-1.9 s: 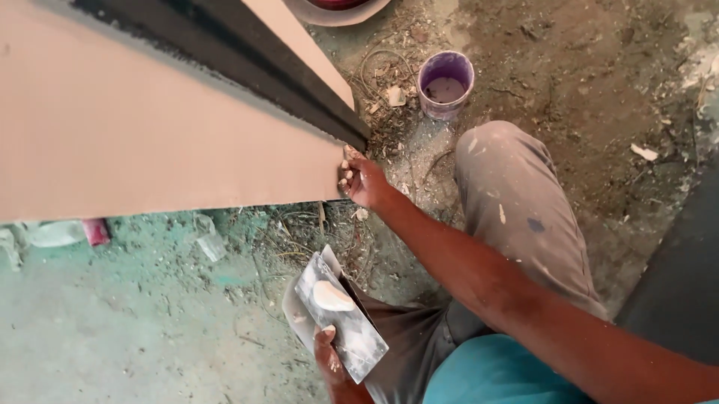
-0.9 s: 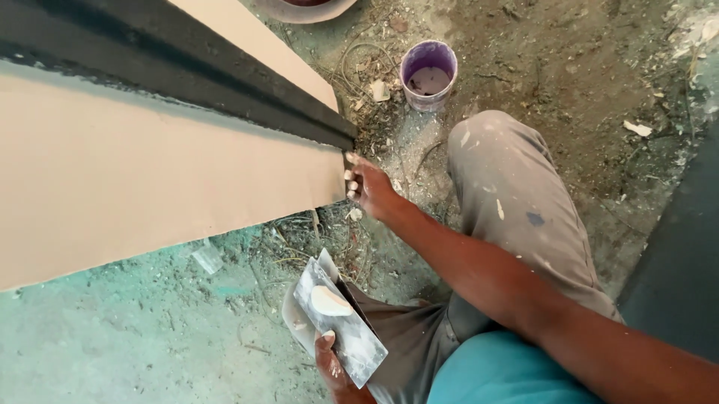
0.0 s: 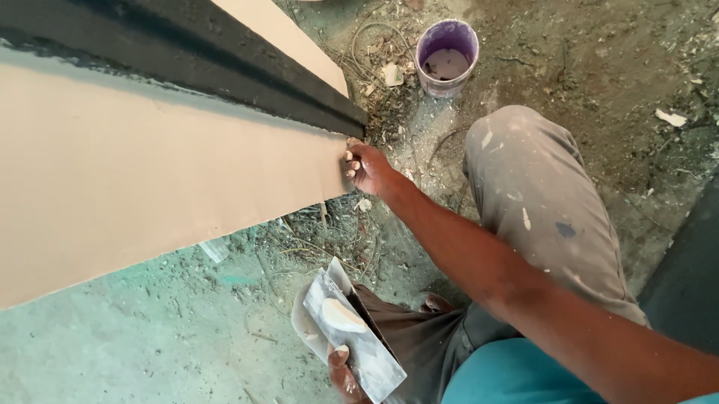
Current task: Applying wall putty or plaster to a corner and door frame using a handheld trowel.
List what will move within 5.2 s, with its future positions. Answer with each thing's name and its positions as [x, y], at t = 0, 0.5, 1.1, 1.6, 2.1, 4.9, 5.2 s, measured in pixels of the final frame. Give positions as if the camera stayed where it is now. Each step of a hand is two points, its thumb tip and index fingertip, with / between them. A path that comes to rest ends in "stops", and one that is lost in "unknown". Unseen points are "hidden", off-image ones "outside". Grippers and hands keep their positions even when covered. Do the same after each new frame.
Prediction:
metal putty blade with putty blob: [354, 334] [354, 324] [362, 325] [370, 331] [369, 336] hidden hidden
plain metal putty scraper: [339, 275] [342, 266] [350, 266] [359, 271] [360, 274] hidden hidden
left hand: [342, 351]/[342, 318] [343, 340]/[345, 310] [349, 343]/[352, 307] [354, 349]/[360, 316] [353, 348]/[362, 314] unknown
right hand: [350, 147]/[351, 150] [312, 143]/[314, 142] [367, 176]/[346, 146] [358, 162]/[330, 134] [391, 169]/[372, 148] unknown

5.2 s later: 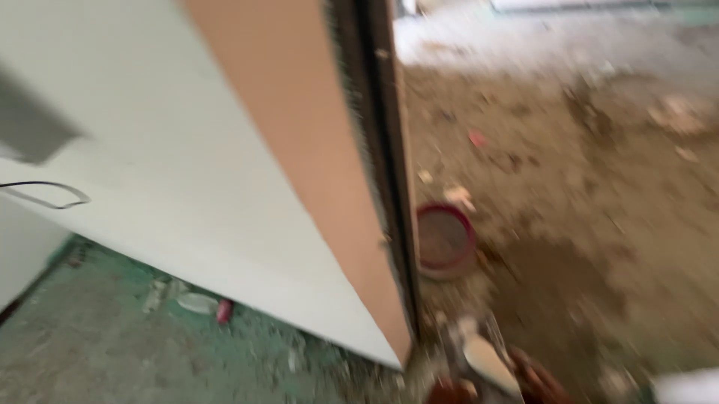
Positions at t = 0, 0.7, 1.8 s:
metal putty blade with putty blob: [483, 361] [456, 350] hidden
plain metal putty scraper: hidden [567, 383] [596, 247]
right hand: [438, 307]/[437, 294] outside/[577, 375] [610, 288]/[613, 258]

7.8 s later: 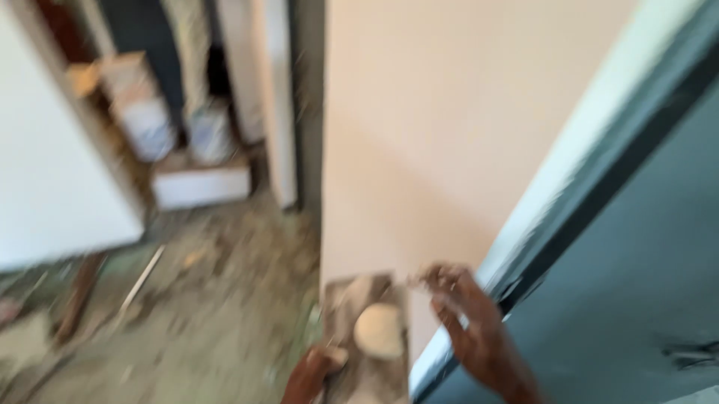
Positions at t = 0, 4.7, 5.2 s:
metal putty blade with putty blob: [366, 339] hidden [311, 343]
right hand: [437, 298]/[422, 282] outside [358, 363]/[358, 354]

